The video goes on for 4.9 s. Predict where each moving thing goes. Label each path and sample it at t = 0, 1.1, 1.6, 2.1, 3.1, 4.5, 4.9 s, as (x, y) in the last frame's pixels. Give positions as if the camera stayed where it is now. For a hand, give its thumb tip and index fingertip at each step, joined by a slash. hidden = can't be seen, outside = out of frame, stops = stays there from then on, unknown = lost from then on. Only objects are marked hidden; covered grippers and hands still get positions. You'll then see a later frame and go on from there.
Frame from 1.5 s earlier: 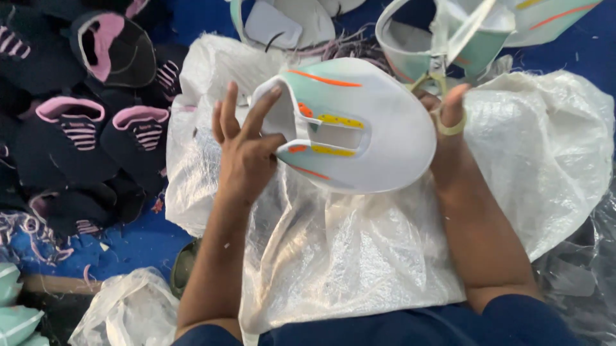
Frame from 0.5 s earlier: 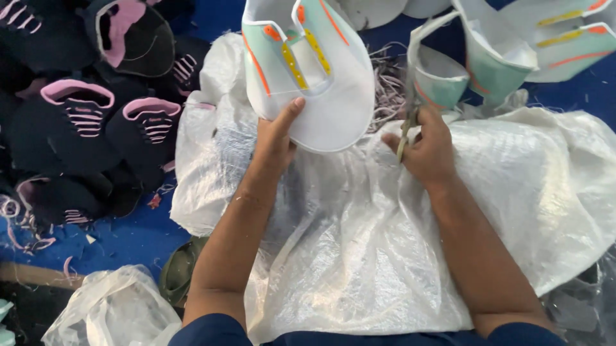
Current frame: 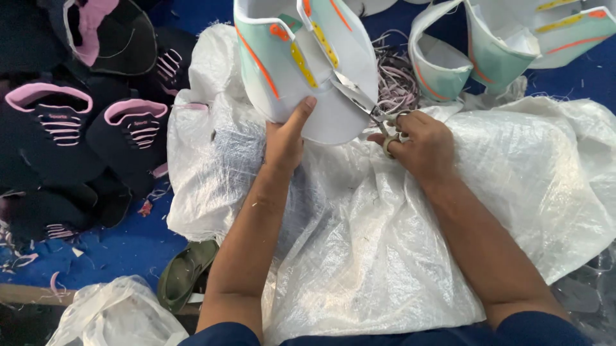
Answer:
metal scissors with yellowish handles: (375, 113) (405, 105) (396, 116) (404, 96) (458, 84) (408, 103) (387, 102)
white and mint shoe upper with orange stripes: (306, 65) (307, 64) (283, 49) (298, 60) (383, 85) (344, 87) (321, 78)
left hand: (310, 101)/(299, 81) (312, 101)/(300, 82) (305, 98)/(293, 84) (304, 102)/(292, 76) (369, 151)/(358, 109) (297, 113)/(325, 103) (280, 100)/(314, 100)
right hand: (374, 140)/(395, 126) (377, 135)/(412, 129) (375, 135)/(401, 127) (382, 128)/(405, 130) (413, 121)/(405, 94) (373, 136)/(374, 121) (365, 143)/(374, 136)

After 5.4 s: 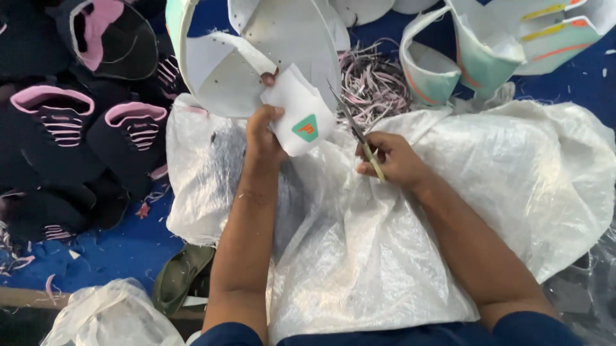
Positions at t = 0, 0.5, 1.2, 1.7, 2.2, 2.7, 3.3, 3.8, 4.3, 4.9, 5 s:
metal scissors with yellowish handles: (357, 133) (403, 102) (409, 87) (476, 67) (481, 64) (470, 68) (432, 79) (388, 111) (409, 79) (430, 68) (427, 68)
white and mint shoe upper with orange stripes: (260, 60) (283, 59) (326, 68) (308, 92) outside hidden hidden hidden hidden hidden hidden
white and mint shoe upper with orange stripes: (429, 67) (429, 67) (429, 67) (429, 67) (429, 67) (428, 51) (348, 44) (311, 68) (295, 74) (361, 93) (358, 93)
left hand: (277, 111)/(273, 82) (297, 114)/(294, 81) (307, 115)/(319, 105) (263, 99)/(269, 91) outside (414, 91)/(414, 49) (292, 50)/(300, 55) (242, 53)/(289, 49) (263, 56)/(299, 61) (315, 94)/(321, 55) (310, 89)/(319, 52)
right hand: (358, 170)/(362, 155) (379, 129)/(396, 126) (392, 114)/(409, 121) (439, 88)/(436, 101) (448, 84)/(443, 99) (436, 87)/(430, 99) (404, 102)/(406, 110) (411, 111)/(367, 145) (396, 104)/(388, 121) (410, 95)/(389, 89) (410, 97)/(387, 93)

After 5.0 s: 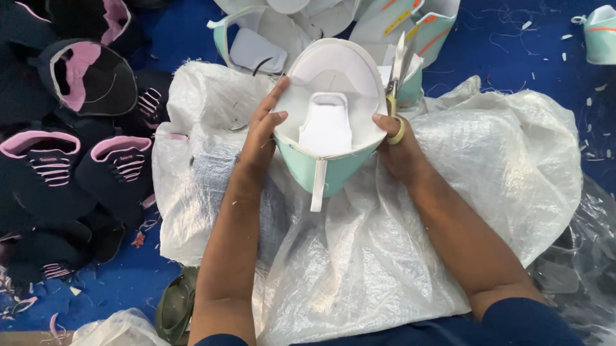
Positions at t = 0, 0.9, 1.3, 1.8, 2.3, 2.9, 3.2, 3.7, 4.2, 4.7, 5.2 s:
metal scissors with yellowish handles: (394, 86) (376, 97) (390, 83) (384, 91) (368, 100) (328, 124) (328, 121) (329, 121) (324, 125) stops
white and mint shoe upper with orange stripes: (330, 117) (326, 178) (314, 75) (305, 79) (309, 102) (260, 82) (254, 78) (259, 77) (259, 78) (259, 79) (264, 79)
left hand: (283, 118)/(289, 82) (296, 123)/(316, 118) (263, 108)/(300, 103) (290, 121)/(290, 99) (284, 110)/(288, 93) (246, 94)/(231, 86) (247, 95)/(225, 87) (250, 94)/(236, 88) (248, 93)/(229, 87) (252, 94)/(227, 84) (256, 96)/(233, 86)
right hand: (380, 116)/(361, 113) (366, 133)/(361, 132) (372, 117)/(367, 106) (365, 123)/(363, 121) (351, 129)/(352, 120) (338, 150)/(350, 142) (341, 147)/(346, 141) (342, 148)/(345, 137) (335, 152)/(345, 137) stops

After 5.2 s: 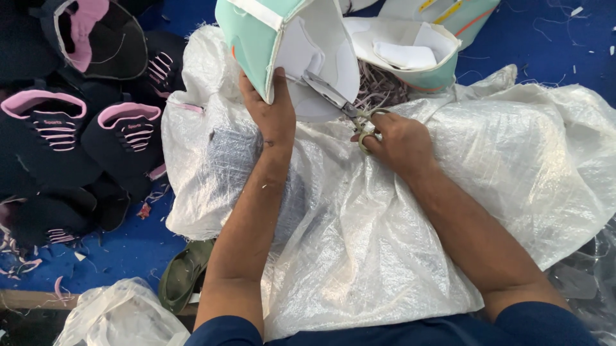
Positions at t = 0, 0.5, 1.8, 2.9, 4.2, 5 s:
metal scissors with yellowish handles: (350, 110) (354, 107) (382, 84) (374, 103) (381, 102) (383, 88)
white and mint shoe upper with orange stripes: (289, 53) (289, 52) (261, 42) (272, 44) (289, 49) (283, 41)
left hand: (279, 71)/(255, 58) (276, 69)/(256, 60) (234, 73)/(232, 63) (246, 72)/(253, 58) (265, 71)/(261, 60) (256, 80)/(252, 69)
right hand: (358, 138)/(373, 128) (367, 136)/(364, 127) (380, 118)/(380, 111) (362, 137)/(381, 128) (375, 137)/(374, 139) (366, 121)/(398, 100)

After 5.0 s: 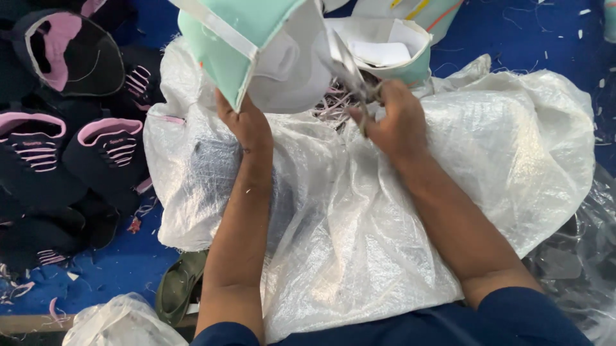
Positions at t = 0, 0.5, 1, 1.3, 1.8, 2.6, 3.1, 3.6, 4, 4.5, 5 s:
metal scissors with yellowish handles: (358, 86) (402, 70) (421, 60) (410, 63) (442, 60) (421, 59) (364, 94) (356, 101) (361, 94) (388, 78) (406, 70)
white and mint shoe upper with orange stripes: (258, 48) (305, 64) (287, 61) (330, 76) (356, 68) (345, 61) (231, 32) (275, 42) (283, 43) (285, 42) (325, 53)
left hand: (234, 88)/(231, 78) (264, 80)/(262, 72) (250, 77)/(254, 71) (294, 93)/(292, 85) (305, 89)/(309, 84) (317, 99)/(319, 90) (251, 80)/(256, 66) (289, 94)/(285, 78) (301, 97)/(295, 80) (302, 97)/(294, 80) (294, 102)/(289, 79)
right hand: (344, 120)/(374, 97) (370, 96)/(385, 85) (383, 87)/(391, 84) (373, 96)/(374, 89) (396, 87)/(400, 68) (385, 96)/(385, 81) (379, 123)/(352, 122) (364, 142)/(345, 134) (354, 134)/(355, 132) (369, 104)/(367, 114) (412, 108)/(374, 103)

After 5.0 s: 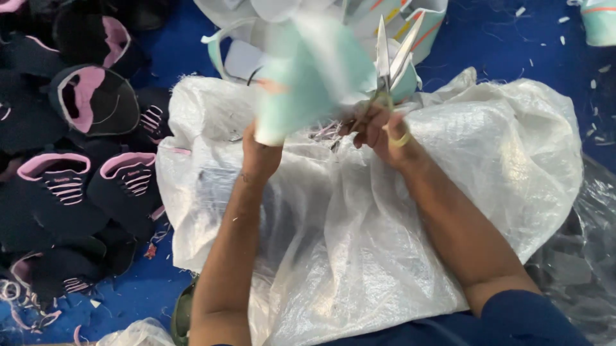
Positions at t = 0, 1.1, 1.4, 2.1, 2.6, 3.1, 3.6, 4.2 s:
metal scissors with yellowish handles: (384, 85) (365, 103) (345, 110) (358, 100) (412, 75) (419, 74) (383, 86) (362, 120)
white and mint shoe upper with orange stripes: (310, 75) (284, 75) (287, 76) (292, 69) (284, 62) (325, 82) (332, 96) (297, 73)
left hand: (286, 122)/(279, 101) (297, 117)/(295, 110) (306, 121)/(300, 119) (314, 128)/(308, 118) (314, 126)/(302, 111) (295, 137)/(291, 114) (306, 121)/(310, 126) (267, 112)/(273, 93)
right hand: (392, 119)/(360, 117) (356, 129)/(367, 113) (335, 148)/(357, 120) (349, 134)/(353, 130) (398, 101)/(386, 96) (383, 101)/(380, 83) (355, 125)/(348, 116) (344, 140)/(341, 139)

